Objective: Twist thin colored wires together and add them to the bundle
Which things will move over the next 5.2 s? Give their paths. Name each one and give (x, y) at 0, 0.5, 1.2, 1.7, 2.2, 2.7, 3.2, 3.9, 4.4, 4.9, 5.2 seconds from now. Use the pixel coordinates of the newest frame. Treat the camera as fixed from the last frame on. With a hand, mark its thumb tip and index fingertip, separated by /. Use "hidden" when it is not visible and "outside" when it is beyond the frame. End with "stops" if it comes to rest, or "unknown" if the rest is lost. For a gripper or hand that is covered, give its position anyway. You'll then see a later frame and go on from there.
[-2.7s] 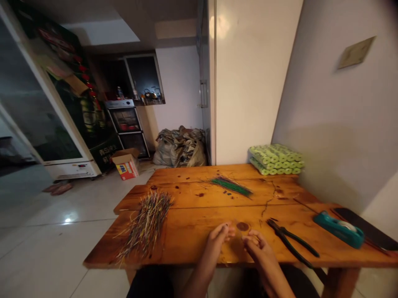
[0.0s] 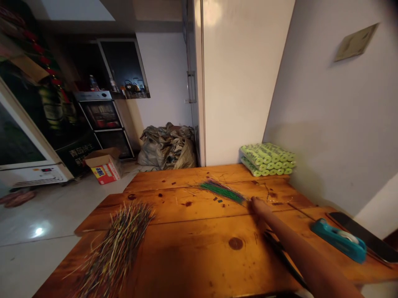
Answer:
right hand: (249, 201)/(251, 202) (253, 198)/(254, 201) outside outside outside outside outside outside outside outside outside

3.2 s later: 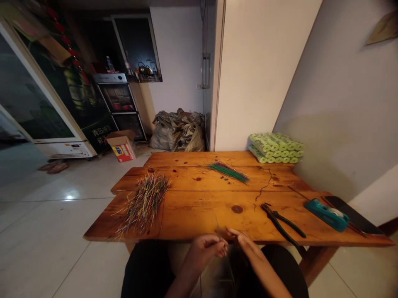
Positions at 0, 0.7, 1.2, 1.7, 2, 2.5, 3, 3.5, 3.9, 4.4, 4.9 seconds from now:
small bunch of thin green wires: (225, 247) (225, 243) (226, 242) (227, 242) (223, 240) (223, 241) (222, 241) (222, 242) (223, 243) (216, 248) (208, 232)
left hand: (226, 242)/(228, 247) (229, 249)/(229, 256) (224, 228)/(226, 230) (224, 229)/(223, 232) (220, 226)/(215, 228) (219, 227)/(215, 228) (219, 229)/(215, 230) (220, 230)/(216, 231) (221, 231)/(221, 230) (215, 238)/(215, 246) (208, 224)/(209, 233)
right hand: (237, 236)/(227, 236) (223, 235)/(220, 236) (225, 243)/(224, 255) (226, 244)/(226, 257) (223, 241)/(221, 254) (222, 241)/(221, 254) (221, 243)/(220, 256) (223, 243)/(221, 256) (224, 243)/(222, 256) (230, 226)/(226, 234) (248, 183)/(249, 183)

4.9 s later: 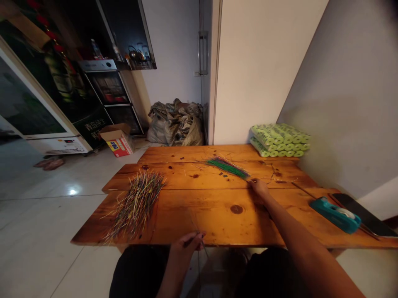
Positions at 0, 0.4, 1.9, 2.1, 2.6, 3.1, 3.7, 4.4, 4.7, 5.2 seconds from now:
small bunch of thin green wires: (202, 243) (214, 244) (214, 270) (215, 272) (222, 273) (225, 281) (222, 267) (214, 271) (210, 281) (211, 280)
left hand: (202, 234)/(204, 244) (212, 230)/(215, 231) (215, 259)/(219, 258) (214, 258)/(218, 260) (224, 255)/(227, 260) (222, 263)/(231, 263) (224, 274)/(233, 282) (221, 275)/(224, 281) (213, 270)/(216, 279) (215, 274)/(219, 273)
right hand: (249, 180)/(250, 180) (261, 194)/(260, 200) unknown

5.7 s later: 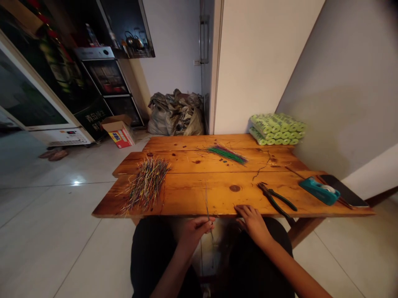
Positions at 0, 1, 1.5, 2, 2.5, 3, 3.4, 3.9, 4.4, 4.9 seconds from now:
small bunch of thin green wires: (210, 222) (211, 213) (208, 213) (211, 213) (211, 225) (213, 223) (214, 230) (211, 226) stops
left hand: (213, 221)/(215, 219) (215, 218)/(203, 218) (212, 218)/(203, 220) (215, 221)/(208, 222) (209, 227)/(212, 221) (212, 226)/(217, 226) (216, 240)/(217, 235) (211, 224)/(210, 226) (209, 232)/(215, 228) (212, 229)/(212, 229)
right hand: (238, 217)/(234, 207) (220, 203)/(217, 207) (215, 208)/(211, 207) (213, 215)/(214, 210) (211, 229)/(213, 221) (215, 227)/(215, 218) (216, 232)/(216, 225) (215, 228)/(211, 217) (217, 229)/(213, 218) (219, 228)/(213, 216)

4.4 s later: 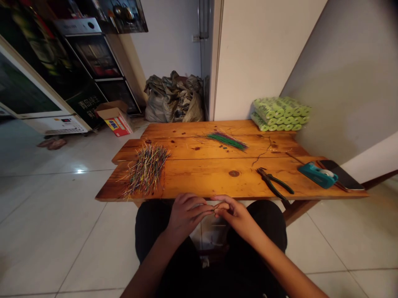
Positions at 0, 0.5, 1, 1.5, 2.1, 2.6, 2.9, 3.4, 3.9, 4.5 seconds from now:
small bunch of thin green wires: (213, 209) (211, 207) (210, 208) (211, 206) (205, 205) (201, 211) (195, 211) (189, 213) (188, 210) (193, 214)
left hand: (208, 213)/(214, 209) (211, 209)/(211, 210) (210, 208)/(211, 211) (212, 209)/(212, 206) (207, 207)/(206, 209) (209, 214)/(210, 215) (209, 212)/(209, 214) (204, 211)/(204, 213) (207, 210)/(207, 213) (207, 213)/(207, 219)
right hand: (216, 209)/(212, 200) (218, 209)/(212, 198) (218, 211)/(211, 207) (218, 207)/(218, 202) (219, 205)/(212, 200) (212, 218)/(218, 221) (216, 214)/(215, 221) (215, 211)/(212, 197) (218, 201)/(211, 205) (213, 214)/(212, 218)

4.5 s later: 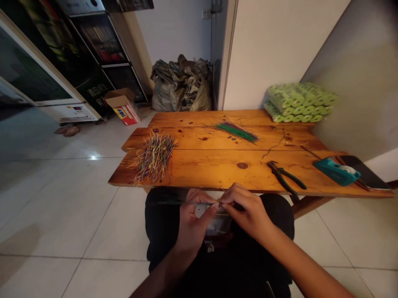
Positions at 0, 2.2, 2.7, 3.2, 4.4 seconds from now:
single thin wire: hidden hidden hidden (249, 148) (224, 199)
left hand: (217, 204)/(216, 209) (172, 197)/(176, 197) (172, 196)/(175, 196) (173, 197)/(175, 197) (214, 183)/(219, 180)
right hand: (223, 204)/(222, 208) (252, 147)/(254, 145) (251, 147)/(254, 146) (247, 153)/(251, 158) (233, 217)/(235, 223)

